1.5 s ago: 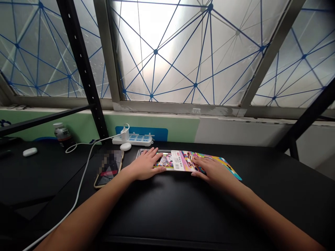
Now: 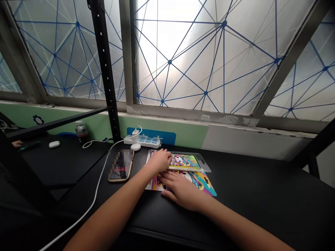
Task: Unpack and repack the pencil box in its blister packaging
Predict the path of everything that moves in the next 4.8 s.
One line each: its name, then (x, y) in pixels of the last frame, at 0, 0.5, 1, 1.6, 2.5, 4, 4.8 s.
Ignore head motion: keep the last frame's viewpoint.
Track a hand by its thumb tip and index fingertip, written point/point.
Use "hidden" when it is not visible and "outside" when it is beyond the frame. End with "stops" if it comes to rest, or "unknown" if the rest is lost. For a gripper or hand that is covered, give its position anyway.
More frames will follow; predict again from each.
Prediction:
green cartoon pencil box: (178, 162) (179, 164) (179, 163) (180, 158) (177, 177) (183, 182) (182, 178)
clear plastic blister tray: (180, 162) (179, 163) (179, 162) (174, 156) stops
left hand: (172, 157)/(172, 158) (172, 161)/(173, 157) (173, 160)/(172, 153) (173, 161)/(170, 152) (162, 186)/(162, 167) (163, 183)/(161, 164) (165, 190)/(162, 161)
right hand: (162, 195)/(157, 183) (185, 163)/(185, 159) (184, 166)/(186, 158) (192, 167)/(191, 159) (198, 191)/(191, 177) (197, 176)/(196, 175) (182, 166)/(179, 166)

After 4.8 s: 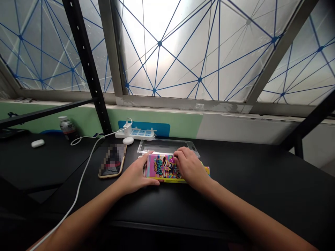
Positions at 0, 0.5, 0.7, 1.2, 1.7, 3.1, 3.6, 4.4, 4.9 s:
colorful cartoon backing card: (142, 158) (142, 158) (142, 158) (142, 158) (142, 158) (170, 171) (175, 178) (204, 161) (216, 160)
green cartoon pencil box: (175, 169) (175, 175) (177, 175) (177, 171) (175, 145) (166, 149) (162, 146) (161, 153) (161, 153)
clear plastic blister tray: (167, 147) (167, 147) (167, 147) (167, 147) hidden (166, 149) (163, 147) (161, 154) (162, 153)
left hand: (159, 183)/(155, 154) (154, 178)/(153, 156) (155, 178)/(154, 156) (143, 158)/(150, 152) (158, 146)/(151, 130) (161, 148)/(160, 144) (158, 146)/(158, 142) (161, 148)/(158, 148) (161, 150)/(161, 146)
right hand: (175, 157)/(173, 158) (198, 229)/(182, 193) (207, 209)/(194, 166) (201, 179)/(198, 161) (196, 158)/(195, 143) (166, 186)/(161, 176) (170, 165)/(175, 164) (189, 149)/(191, 150) (194, 149)/(197, 153)

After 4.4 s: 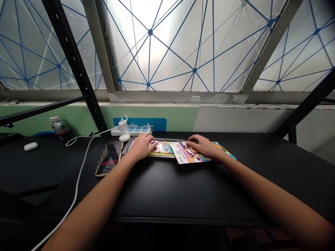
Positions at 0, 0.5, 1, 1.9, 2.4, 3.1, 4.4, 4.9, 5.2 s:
colorful cartoon backing card: (202, 153) (213, 152) (213, 152) (207, 155) (202, 155) (171, 156) (169, 159) (171, 161) (177, 158)
green cartoon pencil box: (159, 148) (158, 148) (160, 150) (166, 154) (166, 154) hidden (168, 147) (168, 149) (174, 146)
clear plastic blister tray: (158, 149) (159, 148) (160, 150) (166, 154) (166, 154) (166, 162) (168, 149) (168, 150) (174, 148)
left hand: (157, 143)/(155, 143) (158, 145)/(159, 141) (158, 147)/(159, 143) (171, 142)/(173, 141) (146, 127)/(153, 131) (152, 131)/(155, 131) (165, 153)/(162, 141) (163, 158)/(162, 139) (167, 157)/(166, 135)
right hand: (186, 142)/(188, 143) (191, 142)/(195, 146) (191, 142)/(195, 144) (184, 143)/(188, 146) (190, 150)/(188, 143) (156, 150)/(158, 143) (178, 158)/(176, 156) (174, 156)/(174, 142) (179, 152)/(181, 136)

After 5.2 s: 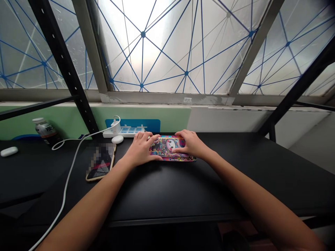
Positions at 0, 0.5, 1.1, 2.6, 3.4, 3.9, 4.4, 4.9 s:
colorful cartoon backing card: (170, 158) (162, 142) (164, 145) (188, 143) (204, 148) (181, 167) (162, 160) (162, 161)
green cartoon pencil box: (167, 146) (162, 145) hidden (157, 147) (152, 147) (154, 143) (160, 143) (155, 146)
clear plastic blister tray: (167, 148) (162, 147) hidden (155, 147) (152, 148) (155, 143) (162, 143) (155, 144)
left hand: (161, 157)/(159, 135) (153, 149)/(153, 141) (163, 154)/(159, 140) (158, 151)/(154, 141) (155, 146)/(153, 143) (157, 146)/(154, 138) (161, 145)/(160, 138) (155, 155)/(154, 143)
right hand: (172, 152)/(174, 136) (171, 151)/(169, 143) (162, 164)/(157, 148) (165, 162)/(164, 144) (187, 151)/(177, 146) (163, 180)/(153, 175) (145, 168)/(144, 170) (168, 146)/(164, 143)

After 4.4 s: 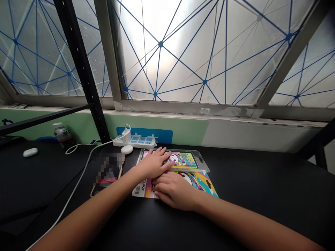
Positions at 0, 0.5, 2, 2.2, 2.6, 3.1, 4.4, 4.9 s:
green cartoon pencil box: (173, 160) (167, 163) (171, 165) (171, 164) (170, 164) (177, 158) (184, 203) (180, 195)
clear plastic blister tray: (175, 161) (167, 162) (171, 163) (171, 163) (171, 162) (163, 159) stops
left hand: (174, 164)/(172, 153) (166, 175)/(166, 159) (166, 171)/(163, 155) (164, 169)/(161, 155) (163, 167)/(161, 153) (159, 161)/(160, 150) (150, 218)/(144, 172) (154, 213)/(152, 185)
right hand: (155, 193)/(154, 194) (182, 166)/(178, 161) (181, 173)/(182, 159) (181, 170)/(183, 159) (182, 171)/(185, 159) (197, 165)/(195, 155) (212, 178)/(210, 189) (213, 210)/(205, 186)

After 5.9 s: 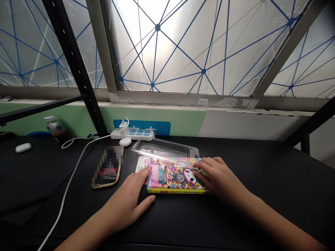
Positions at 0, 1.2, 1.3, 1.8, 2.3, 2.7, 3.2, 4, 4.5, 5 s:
green cartoon pencil box: (178, 176) (185, 180) (184, 178) (182, 179) (183, 184) (184, 181) (180, 177) (170, 149) (170, 150) (167, 149)
clear plastic blister tray: (166, 151) (166, 151) (166, 151) (166, 151) (166, 151) (166, 151) (166, 151) (166, 151) (178, 142) (172, 136)
left hand: (150, 195)/(153, 166) (156, 195)/(152, 158) (156, 194)/(152, 158) (150, 177)/(158, 168) (155, 192)/(155, 168) (144, 177)/(150, 158) (155, 190)/(147, 156) (153, 142)/(152, 139) (157, 147)/(154, 140) (168, 157)/(164, 145)
right hand: (195, 172)/(194, 171) (180, 170)/(181, 167) (181, 170)/(181, 167) (185, 174)/(185, 168) (218, 208)/(210, 171) (217, 189)/(211, 172) (212, 195)/(209, 171) (189, 157)/(189, 146) (190, 156)/(187, 150) (189, 167)/(183, 161)

